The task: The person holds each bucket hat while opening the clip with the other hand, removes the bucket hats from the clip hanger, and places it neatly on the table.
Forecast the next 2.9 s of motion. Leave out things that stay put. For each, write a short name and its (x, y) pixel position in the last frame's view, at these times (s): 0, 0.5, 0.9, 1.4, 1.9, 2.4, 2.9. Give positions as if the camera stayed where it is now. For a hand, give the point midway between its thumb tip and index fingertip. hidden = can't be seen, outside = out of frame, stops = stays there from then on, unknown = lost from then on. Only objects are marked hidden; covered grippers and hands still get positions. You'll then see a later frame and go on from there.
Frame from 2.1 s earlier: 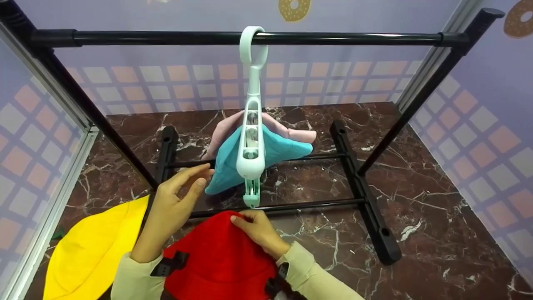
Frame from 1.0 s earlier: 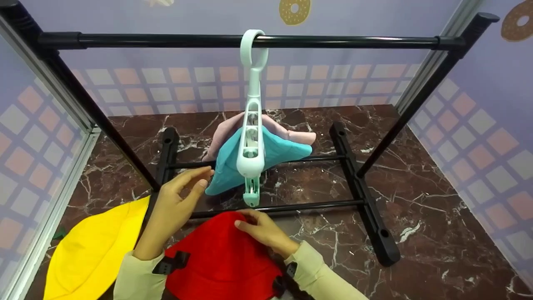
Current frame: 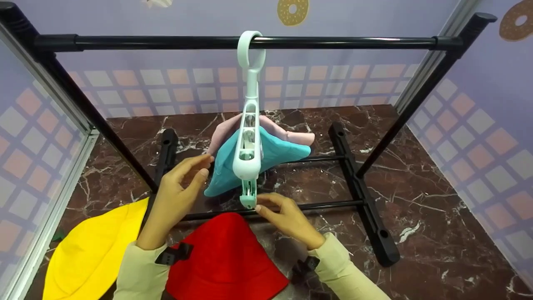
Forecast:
left hand: (207, 160) (209, 146) (212, 140) (216, 131) (222, 122) (231, 112) (239, 106)
right hand: (252, 199) (259, 185) (275, 161) (287, 140) (281, 134) (273, 131) (267, 129)

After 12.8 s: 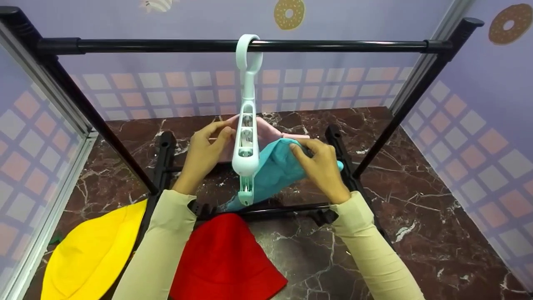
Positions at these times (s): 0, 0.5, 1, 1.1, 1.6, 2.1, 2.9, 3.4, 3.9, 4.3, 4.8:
light blue bucket hat: hidden (286, 171) (293, 173) (295, 174) (303, 182) (312, 194) (325, 212) (333, 226) (339, 233) (337, 237) (334, 239)

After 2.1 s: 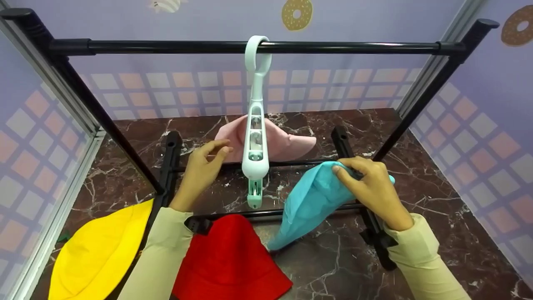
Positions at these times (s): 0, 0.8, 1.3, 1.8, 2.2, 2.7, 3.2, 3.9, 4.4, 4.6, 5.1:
light blue bucket hat: (319, 197) (332, 215) (341, 229) (347, 236) (344, 241) (341, 242) (337, 246) (333, 248) stops
left hand: (226, 142) (237, 163) (241, 175) (243, 179) (241, 180) (241, 183) (240, 184) (240, 186) stops
right hand: (331, 163) (344, 181) (349, 191) (351, 195) (346, 196) (344, 195) (342, 196) (335, 198) (332, 199) stops

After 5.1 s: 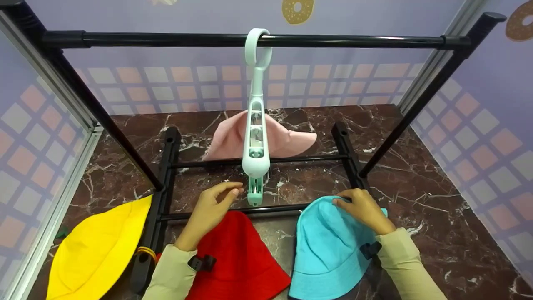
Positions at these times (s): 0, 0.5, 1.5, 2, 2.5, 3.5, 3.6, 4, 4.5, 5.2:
left hand: (239, 185) (237, 185) (237, 186) (237, 184) (233, 180) (224, 157) (222, 153) (220, 144) (218, 131) (223, 117)
right hand: (331, 196) (330, 196) (330, 195) (331, 191) (328, 185) (315, 158) (314, 156) (308, 146) (298, 139) (285, 130)

